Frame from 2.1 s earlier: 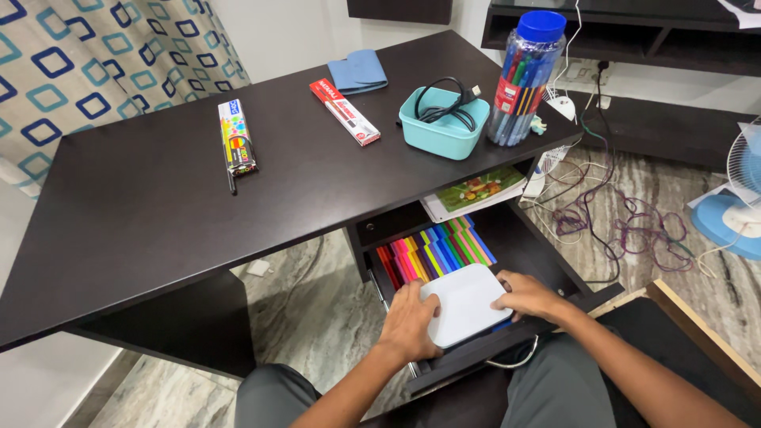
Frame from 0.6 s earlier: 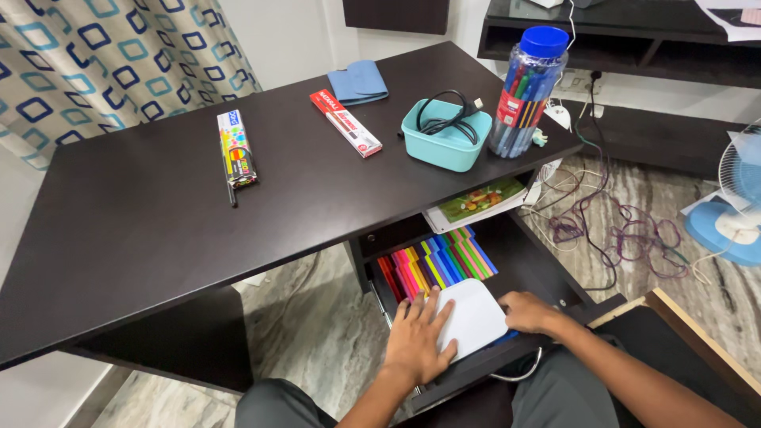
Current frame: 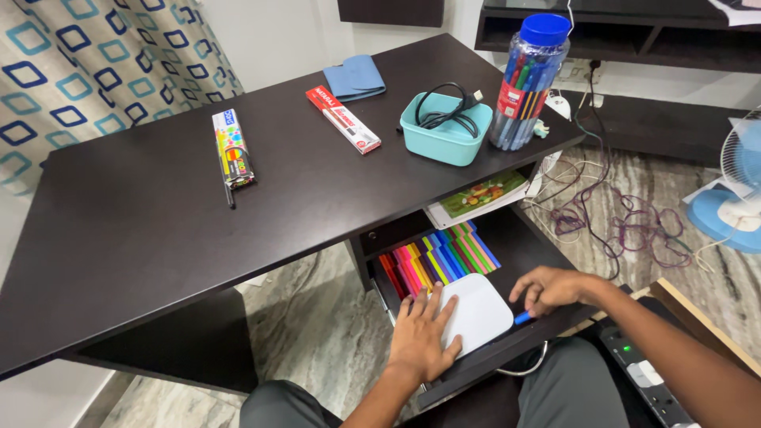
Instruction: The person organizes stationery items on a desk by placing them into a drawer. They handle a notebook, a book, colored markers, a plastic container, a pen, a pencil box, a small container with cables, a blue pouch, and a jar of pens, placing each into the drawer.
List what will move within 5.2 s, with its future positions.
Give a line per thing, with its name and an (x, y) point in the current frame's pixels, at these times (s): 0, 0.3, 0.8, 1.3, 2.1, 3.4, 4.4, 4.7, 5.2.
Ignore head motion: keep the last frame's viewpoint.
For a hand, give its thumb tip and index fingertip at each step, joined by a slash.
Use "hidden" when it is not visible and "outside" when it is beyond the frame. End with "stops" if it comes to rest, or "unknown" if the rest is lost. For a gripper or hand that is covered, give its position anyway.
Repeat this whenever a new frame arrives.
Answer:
white plastic container: (471, 314) (471, 313) (472, 314) (474, 312) (453, 314) stops
blue marker: (522, 317) (530, 314) (505, 333) (509, 332) hidden hidden hidden hidden hidden
thin grey pen: (226, 182) (226, 182) (226, 182) (226, 182) (226, 182) (200, 152) (442, 251) (433, 260) hidden
left hand: (460, 339)/(452, 296) (459, 338)/(452, 295) (460, 339)/(453, 296) (455, 335)/(453, 296) (337, 197)/(332, 184) (200, 197)/(174, 182) (308, 190)/(308, 176) stops
right hand: (535, 316)/(514, 303) (543, 311)/(521, 295) (521, 329)/(506, 308) (502, 285)/(493, 267) (475, 307)/(466, 277) (331, 167)/(342, 161) (449, 235)/(447, 248) (437, 251)/(431, 256) (427, 239)/(418, 240)

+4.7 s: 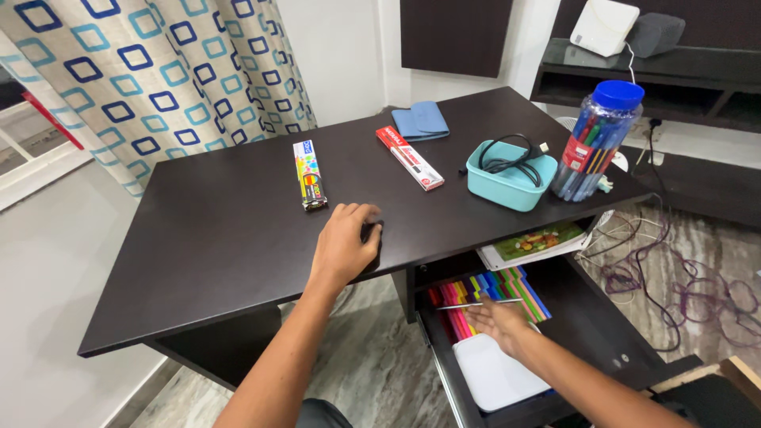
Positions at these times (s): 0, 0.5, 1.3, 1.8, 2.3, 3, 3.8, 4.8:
colorful DOMS pencil box: (310, 175) (310, 175) (310, 175) (308, 174) (310, 182) (403, 155) (473, 197) (505, 301)
left hand: (376, 227)/(377, 214) (375, 228)/(375, 216) (353, 212)/(337, 192) (337, 210)/(317, 201) (325, 205)/(298, 203) (382, 211)/(361, 178) (410, 244)/(408, 205) (386, 207)/(393, 205)
right hand: (483, 296)/(476, 301) (472, 282)/(462, 282) (450, 294)/(462, 299) (431, 304)/(461, 304) (431, 232)/(445, 233) (461, 182)/(467, 170) (506, 187)/(531, 165) (537, 294)/(555, 282)

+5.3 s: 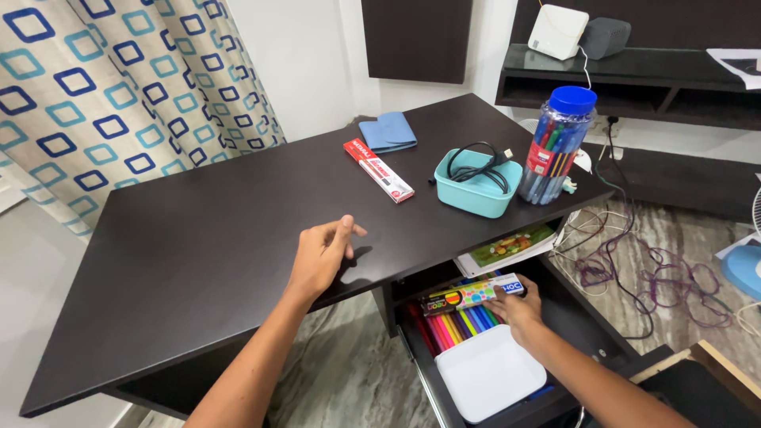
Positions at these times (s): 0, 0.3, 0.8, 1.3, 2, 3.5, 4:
colorful DOMS pencil box: (472, 294) (461, 294) (456, 293) (452, 293) (450, 291) (419, 314) (419, 314)
red and white Nataraj pencil box: (378, 170) (378, 170) (378, 170) (378, 170) (378, 170) (374, 171) (359, 191)
left hand: (349, 217)/(362, 234) (351, 217)/(363, 236) (353, 218)/(362, 238) (354, 221)/(361, 238) (359, 221)/(359, 237) (358, 225)/(351, 228) (323, 212)/(290, 193)
right hand: (497, 288)/(514, 277) (485, 285)/(503, 278) (472, 283)/(494, 282) (468, 290)/(487, 276) (455, 299)/(457, 290) (391, 200)/(394, 176) (392, 207)/(390, 173)

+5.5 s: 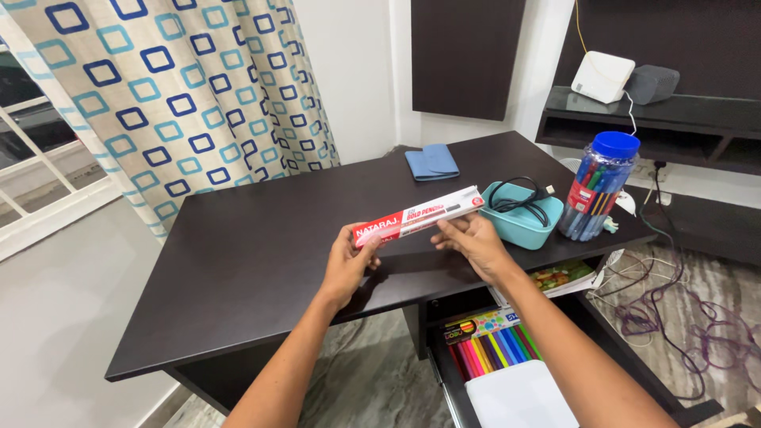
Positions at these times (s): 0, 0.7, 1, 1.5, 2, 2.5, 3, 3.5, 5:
red and white Nataraj pencil box: (419, 216) (452, 241) (491, 302) (514, 348) (498, 341) (496, 341) (491, 338) (495, 341) (488, 341)
left hand: (376, 238)/(371, 228) (407, 265)/(403, 239) (391, 240)/(404, 252) (387, 237)/(401, 253) (388, 236)/(400, 255) (389, 237)/(400, 255) (390, 239)/(399, 256) (393, 240)/(402, 256) (405, 256)/(399, 259)
right hand: (443, 224)/(440, 219) (459, 249)/(451, 250) (504, 307)/(497, 312) (517, 350)/(514, 354) (498, 341)/(493, 351) (496, 341)/(486, 356) (494, 342)/(496, 345) (536, 348)/(545, 328) (522, 327)/(525, 308)

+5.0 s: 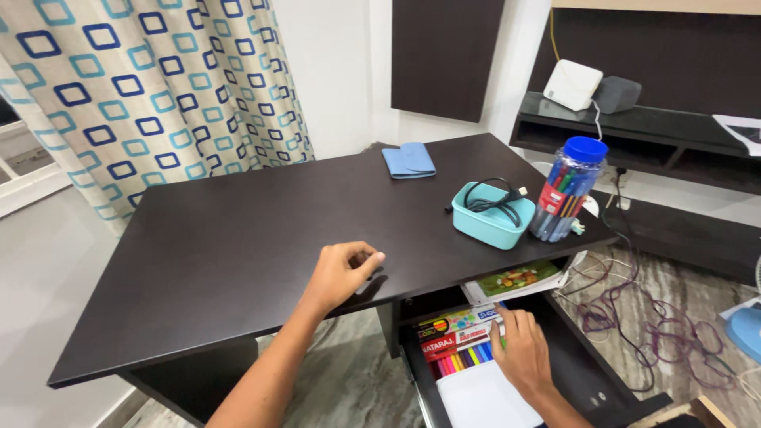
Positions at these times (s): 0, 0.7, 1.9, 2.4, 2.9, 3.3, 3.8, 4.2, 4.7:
teal container with black cable: (492, 214) (487, 210) (378, 221) (383, 220) (397, 219) (402, 219) stops
small dark USB drive: (448, 210) hidden (451, 209) (448, 201) (428, 210) (430, 216) stops
left hand: (381, 255)/(375, 257) (382, 259)/(377, 259) (372, 246)/(360, 226) (374, 247)/(358, 234) (380, 259)/(380, 233) (376, 257)/(382, 223) stops
right hand: (494, 325)/(498, 307) (484, 236)/(501, 221) (460, 212)/(451, 194) (451, 208)/(446, 198) (440, 215)/(439, 205) (439, 215)/(437, 203) (461, 230)/(464, 227) (577, 255)/(586, 253) (575, 235)/(578, 215)

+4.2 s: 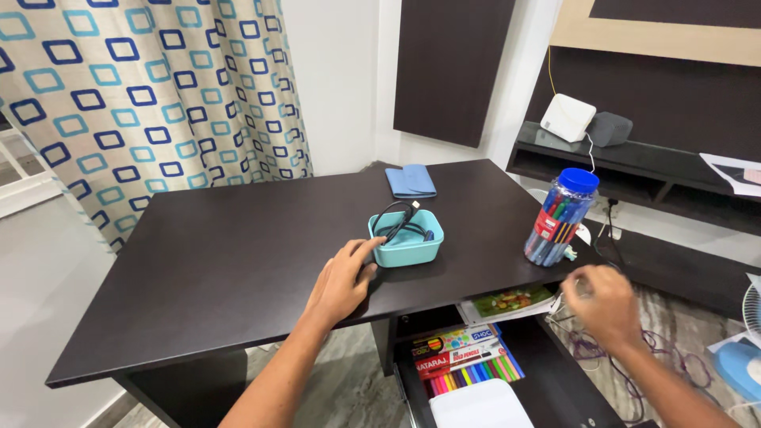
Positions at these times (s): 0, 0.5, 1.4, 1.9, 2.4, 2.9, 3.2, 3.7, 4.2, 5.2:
teal container with black cable: (405, 238) (405, 238) (405, 238) (405, 238) (405, 238) (405, 238) (405, 238) (409, 245) (418, 259) (547, 362)
pale mint keychain: (571, 253) (574, 249) (519, 283) (426, 213) (433, 218) (429, 231) (420, 238) (414, 247) (429, 263) (553, 372)
left hand: (374, 268)/(383, 237) (372, 266)/(380, 239) (375, 266)/(382, 239) (380, 272)/(379, 240) (385, 274)/(379, 240) (387, 278)/(378, 239) (387, 280)/(379, 240) (387, 282)/(379, 240) (387, 287)/(369, 230) (391, 286)/(374, 236)
right hand: (568, 280)/(577, 279) (566, 261)/(569, 242) (518, 289)/(531, 289) (438, 223)/(435, 209) (440, 227)/(437, 214) (438, 234)/(437, 218) (430, 239)/(427, 222) (422, 245)/(445, 201) (419, 279)/(442, 214) (536, 376)/(575, 360)

